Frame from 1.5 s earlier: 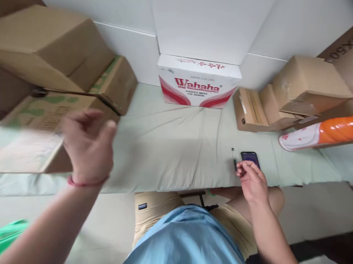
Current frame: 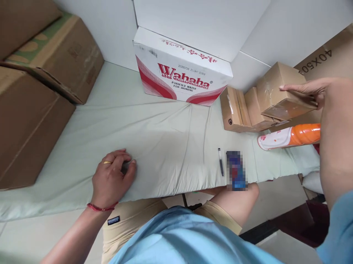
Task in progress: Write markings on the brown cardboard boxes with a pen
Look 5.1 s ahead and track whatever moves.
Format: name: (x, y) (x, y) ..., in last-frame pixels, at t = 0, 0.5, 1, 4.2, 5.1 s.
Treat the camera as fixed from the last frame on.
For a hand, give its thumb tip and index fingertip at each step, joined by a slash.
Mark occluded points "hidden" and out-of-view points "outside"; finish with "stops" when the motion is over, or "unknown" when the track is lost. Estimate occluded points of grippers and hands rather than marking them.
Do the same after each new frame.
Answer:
taped brown box with corner hole: hidden (271, 115) (129, 245) (168, 204) outside
left hand: (133, 162)/(131, 162) (131, 161)/(131, 161) (136, 224)/(142, 166) (65, 226)/(104, 199) (143, 247)/(165, 256)

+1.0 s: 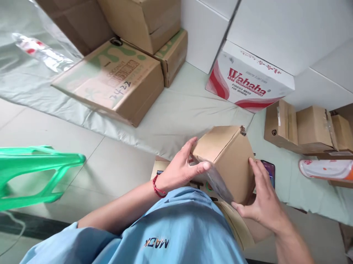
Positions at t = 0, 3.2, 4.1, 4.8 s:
taped brown box with corner hole: (225, 161) (239, 157) (252, 163) (241, 156)
left hand: (212, 163)/(200, 138) (187, 142)/(194, 141) (211, 178)/(233, 184) (202, 164)/(197, 152)

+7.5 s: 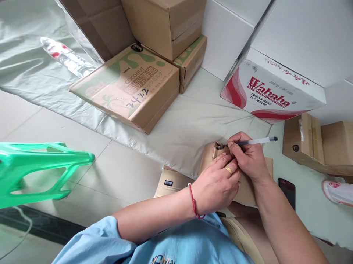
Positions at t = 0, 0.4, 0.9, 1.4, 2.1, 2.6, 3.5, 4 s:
black and clear pen: (251, 142) (254, 141) (246, 145) (245, 145) (242, 144) (243, 144) (248, 141) (249, 142)
left hand: (241, 181)/(239, 175) (238, 186)/(234, 184) (207, 181)/(219, 167) (205, 179)/(217, 167) stops
right hand: (229, 142)/(229, 147) (229, 140)/(233, 143) (227, 145)/(224, 149) (224, 145)/(223, 149) (223, 144)/(222, 148) (223, 143)/(222, 148) (228, 139)/(229, 144) (231, 142)/(231, 147)

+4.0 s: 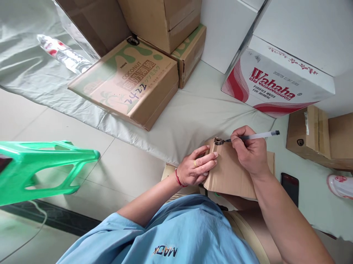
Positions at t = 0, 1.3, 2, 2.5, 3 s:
taped brown box with corner hole: (236, 170) (242, 170) (228, 164) (253, 170) (243, 168)
black smartphone: (290, 189) hidden (282, 191) stops
black and clear pen: (252, 137) (328, 151) (268, 185) stops
left hand: (206, 173)/(218, 163) (205, 171)/(218, 161) (200, 183)/(204, 158) (221, 192)/(219, 161) (220, 193)/(219, 162)
right hand: (233, 137)/(233, 142) (311, 140)/(305, 138) (282, 193)/(292, 195) (278, 195)/(291, 198) (264, 191)/(284, 177)

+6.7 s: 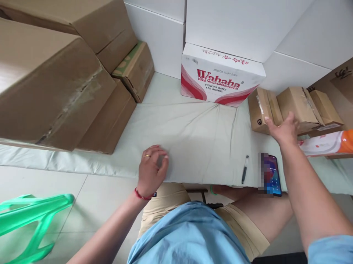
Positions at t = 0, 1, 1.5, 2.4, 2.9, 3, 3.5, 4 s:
slim brown box with circled hole: (264, 111) (252, 135) (242, 155) (211, 189) (211, 178) (209, 170) (217, 168) (216, 172)
left hand: (164, 157)/(165, 157) (175, 159)/(175, 158) (178, 179)/(177, 186) (168, 187)/(165, 146) (157, 163)/(165, 154) (156, 160)/(161, 153) (174, 175)/(172, 157) (165, 172)/(165, 175)

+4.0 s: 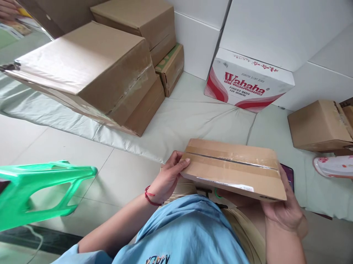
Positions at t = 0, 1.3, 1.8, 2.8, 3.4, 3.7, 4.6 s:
slim brown box with circled hole: (232, 169) (237, 176) (230, 168) (217, 168) (214, 167) (205, 166) (204, 168)
black and clear pen: hidden hidden hidden (260, 170) (303, 187) (302, 183) (270, 173)
left hand: (190, 157)/(186, 161) (189, 157)/(198, 159) (183, 160)/(194, 174) (208, 183)/(213, 161) (233, 181)/(243, 172) (225, 178)/(233, 166) (227, 178)/(234, 167)
right hand: (288, 182)/(276, 160) (309, 210)/(283, 156) (265, 181)/(276, 156) (251, 177)/(261, 175) (286, 179)/(292, 187) (293, 177)/(291, 175) (246, 161)/(246, 162)

